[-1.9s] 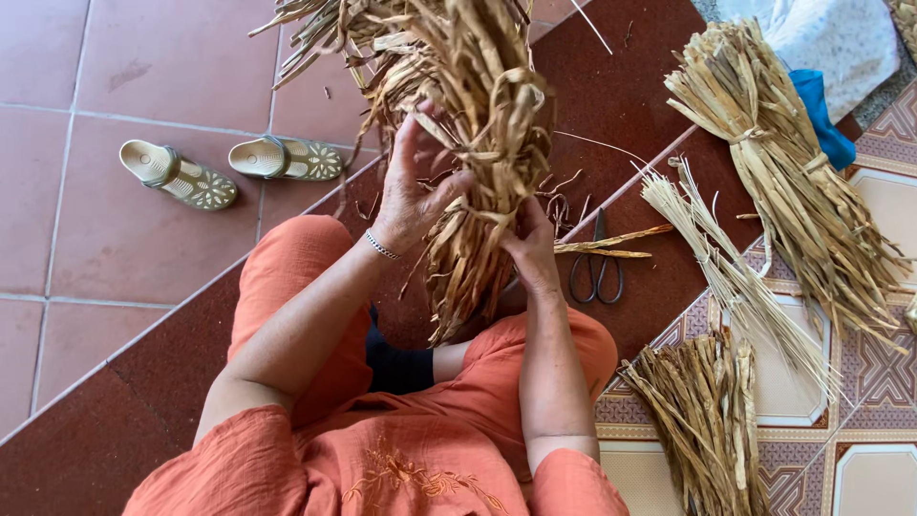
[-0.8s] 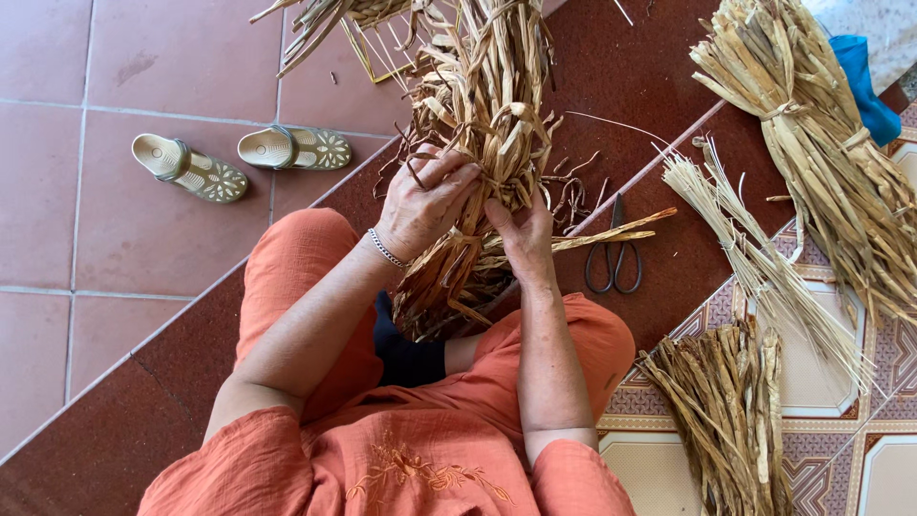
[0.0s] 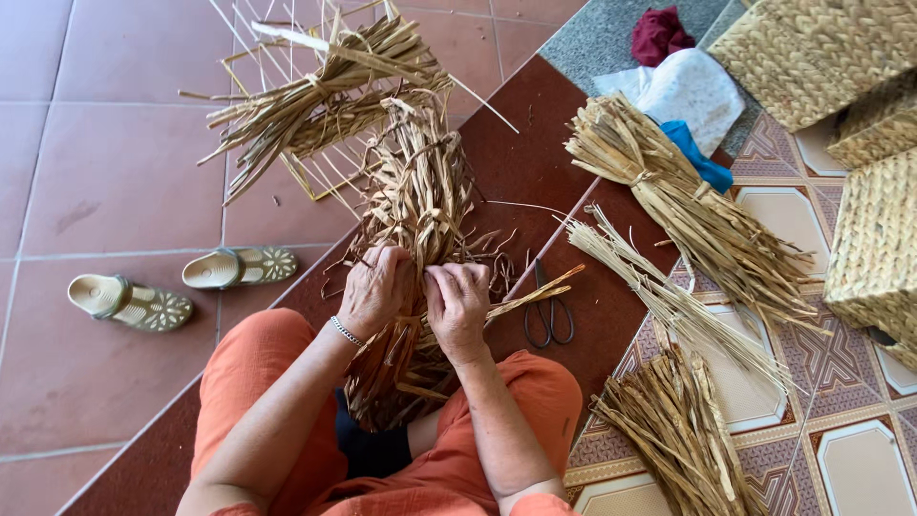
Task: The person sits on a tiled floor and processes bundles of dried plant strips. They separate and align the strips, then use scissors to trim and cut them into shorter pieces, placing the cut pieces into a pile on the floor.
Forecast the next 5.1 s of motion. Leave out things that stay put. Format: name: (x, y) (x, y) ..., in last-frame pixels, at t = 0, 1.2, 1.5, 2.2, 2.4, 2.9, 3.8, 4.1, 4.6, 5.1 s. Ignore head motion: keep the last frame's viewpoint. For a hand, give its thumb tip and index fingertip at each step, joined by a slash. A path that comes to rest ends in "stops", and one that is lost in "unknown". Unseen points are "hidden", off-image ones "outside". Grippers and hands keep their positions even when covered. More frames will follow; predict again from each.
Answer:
large bundle of dried plant strips: (411, 241) (428, 258) (430, 257) (433, 272) (436, 270) (433, 269) (444, 273) (441, 266) (434, 268) (427, 273)
left hand: (405, 262)/(403, 257) (421, 294)/(413, 271) (417, 281)/(410, 274) (423, 310)/(407, 267) (423, 311)/(411, 278) (434, 302)/(414, 264) (440, 320)/(411, 265) (436, 310)/(437, 293) (419, 287)/(415, 282) (406, 284)/(409, 278)
right hand: (425, 275)/(430, 267) (449, 286)/(454, 282) (438, 293)/(442, 284) (446, 302)/(450, 300) (449, 311)/(450, 302) (450, 292)/(455, 291) (460, 308)/(461, 313) (456, 307)/(458, 305) (460, 289)/(455, 290) (423, 320)/(428, 313)

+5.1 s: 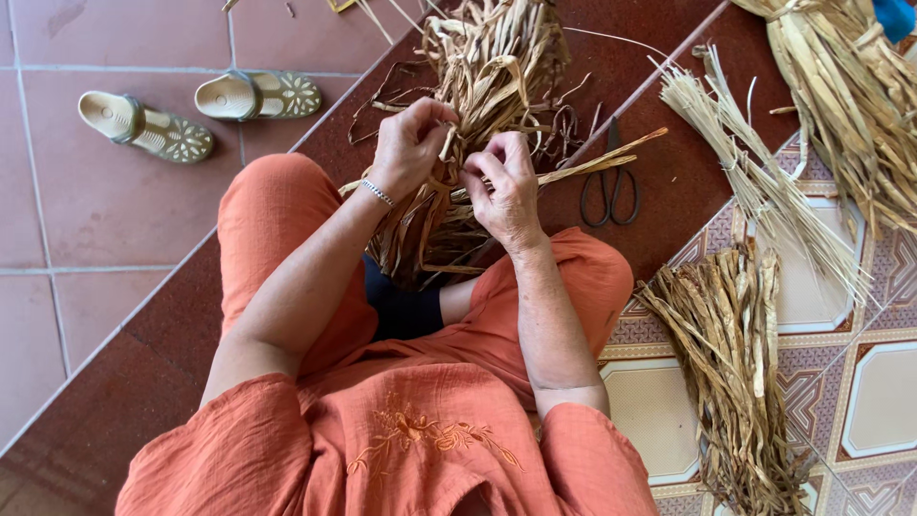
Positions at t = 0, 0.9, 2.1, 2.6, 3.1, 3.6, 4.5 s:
large bundle of dried plant strips: (476, 115) (496, 119) (518, 135) (511, 142) (534, 172) (588, 175) (674, 224)
left hand: (446, 127)/(451, 118) (474, 195)/(445, 130) (478, 214)/(461, 163) (473, 207)/(452, 166) (494, 244)/(484, 178) (552, 237)/(554, 153) (658, 257)/(680, 258)
right hand: (466, 175)/(473, 167) (522, 156)/(526, 160) (556, 183)/(570, 179) (588, 208)/(593, 212) (608, 174)/(629, 181) (668, 244)/(671, 252) (722, 316)/(736, 321)

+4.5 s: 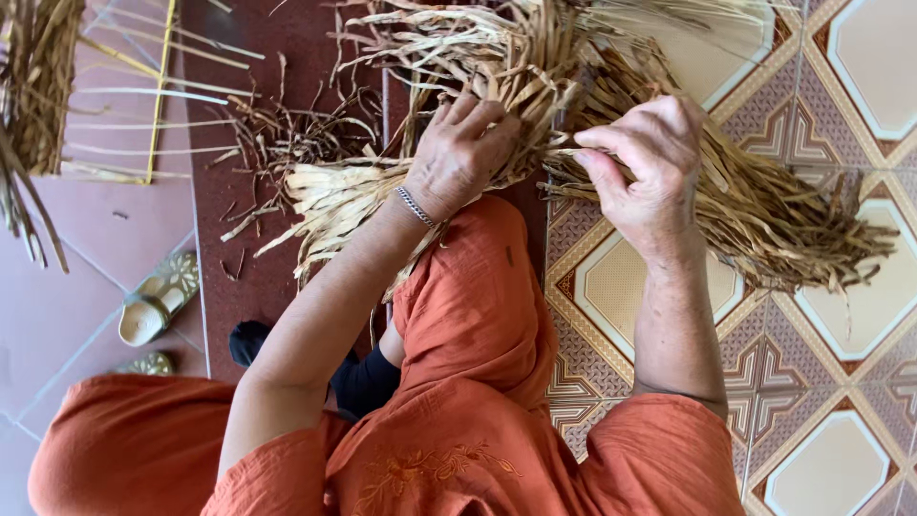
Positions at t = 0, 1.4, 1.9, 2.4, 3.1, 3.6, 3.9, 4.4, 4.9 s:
large bundle of dried plant strips: (480, 100) (457, 115) (450, 140) (438, 121) (412, 117) (401, 127) (405, 136) (403, 134) (407, 128)
dried binding strip: hidden hidden (439, 177) (429, 155) (432, 160) (425, 153) (437, 145) (458, 135) (470, 158)
left hand: (497, 139)/(512, 123) (471, 131)/(463, 135) (393, 180)/(370, 133) (426, 185)/(401, 145) (415, 158)/(406, 163) (403, 164)/(399, 159) (385, 150)/(376, 155) (367, 151)/(369, 161) (402, 149)/(393, 156)
right hand: (573, 147)/(585, 142) (489, 141)/(495, 137) (515, 134)/(505, 123) (452, 176)/(459, 171) (447, 162)/(451, 164) (446, 157)/(440, 143) (468, 141)/(471, 127) (509, 123)/(504, 127) (488, 116)/(486, 126)

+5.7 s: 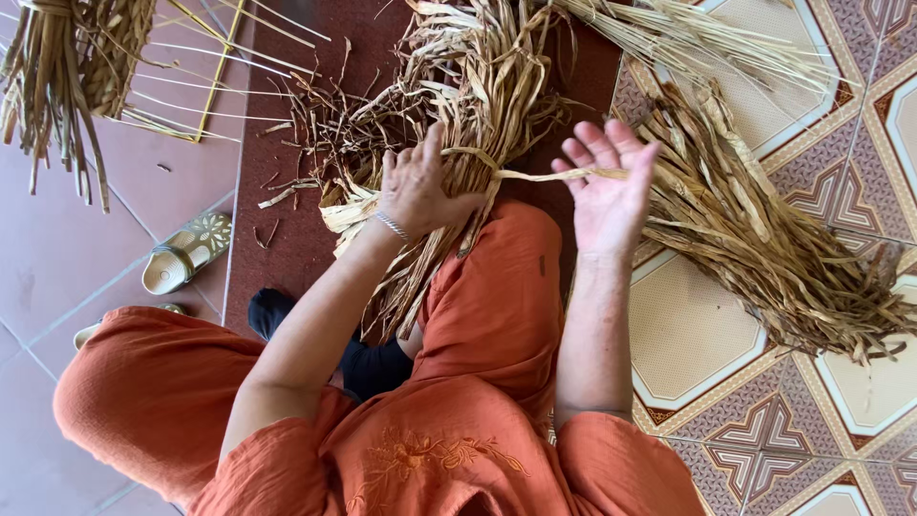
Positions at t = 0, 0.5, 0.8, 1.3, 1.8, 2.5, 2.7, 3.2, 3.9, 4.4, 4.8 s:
large bundle of dried plant strips: (461, 129) (398, 101) (254, 84) (238, 107) (149, 159) (107, 166) (111, 162) (248, 263) (206, 264) stops
dried binding strip: (552, 176) (509, 243) (480, 193) (373, 154) hidden hidden hidden hidden hidden hidden hidden
handful of dried plant strips: hidden hidden hidden hidden hidden hidden hidden hidden hidden (280, 186) (328, 220)
left hand: (480, 199)/(433, 123) (419, 162)/(398, 122) (284, 117)/(293, 67) (302, 120)/(301, 86) outside outside outside (174, 282)/(198, 269) (304, 261)/(259, 215) (282, 220)/(276, 217) (329, 241)/(335, 241)
right hand: (660, 150)/(610, 130) (458, 233)/(450, 270) (481, 180)/(475, 153) (336, 194)/(315, 161) (542, 146)/(544, 141) (485, 146)/(495, 107) (491, 133)/(485, 91) (492, 133)/(506, 80) (467, 120)/(478, 96) (367, 191)/(366, 179) (347, 213)/(343, 204)

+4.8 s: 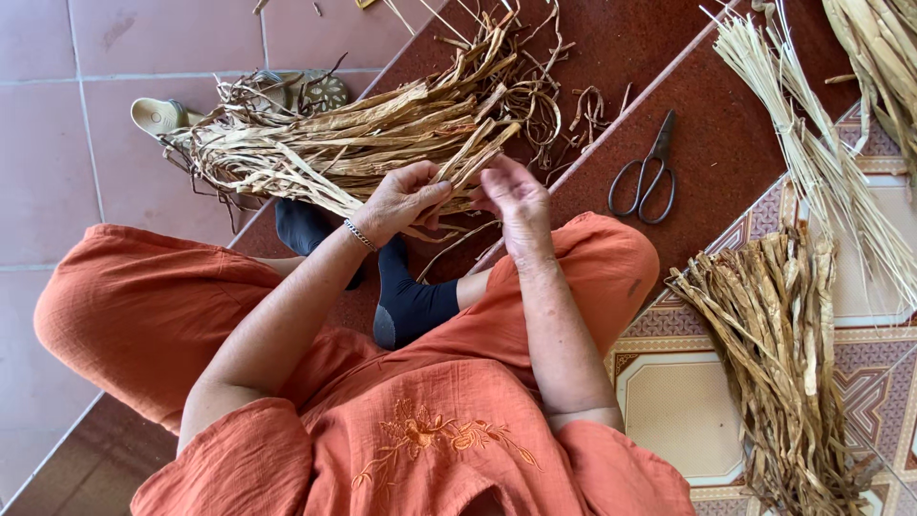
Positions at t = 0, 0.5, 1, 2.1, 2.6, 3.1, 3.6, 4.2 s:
handful of dried plant strips: (461, 169) (470, 181) (459, 144) (594, 278) (483, 224) (463, 208) (489, 205) (598, 361)
left hand: (449, 187)/(450, 190) (448, 201)/(446, 197) (445, 155)/(446, 140) (360, 211)/(344, 205) (385, 172)/(387, 157) (444, 162)/(429, 149) (362, 202)/(368, 152) (376, 160)/(378, 146)
right hand: (486, 175)/(482, 164) (505, 165)/(499, 159) (449, 171)/(450, 163) (804, 217)/(816, 210) (523, 126)/(505, 136) (447, 153)/(440, 151) (595, 135)/(571, 147) (907, 270)/(873, 326)

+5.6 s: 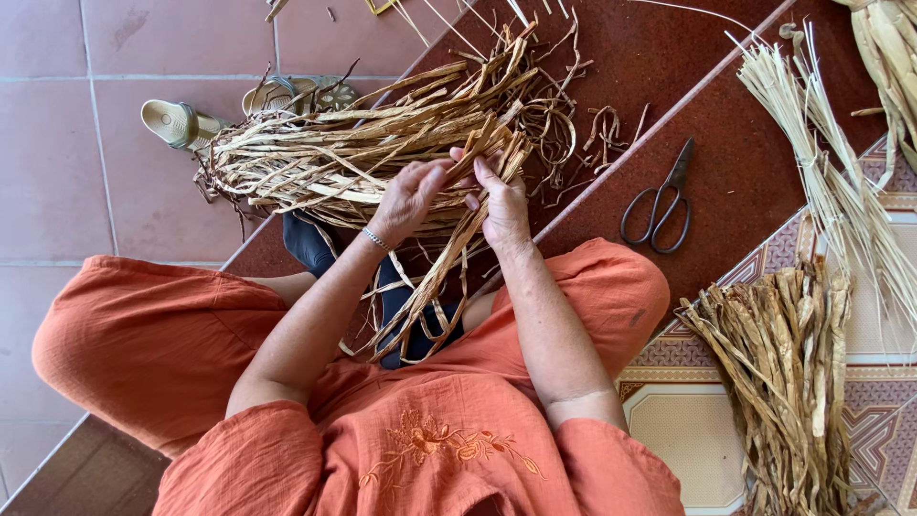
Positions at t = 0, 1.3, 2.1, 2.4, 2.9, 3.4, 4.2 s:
handful of dried plant strips: (461, 236) (446, 260) (455, 237) (445, 245) (447, 253) (472, 228) (100, 262)
left hand: (449, 176)/(452, 159) (432, 204)/(429, 188) (441, 209)/(443, 201) (410, 183)/(424, 172) (417, 155)/(425, 143) (409, 175)/(403, 148) (96, 146)/(220, 71)
right hand: (480, 154)/(472, 145) (470, 196)/(477, 196) (506, 175)/(499, 161) (499, 176)/(490, 171) (477, 167)/(477, 166) (547, 155)/(532, 162) unknown

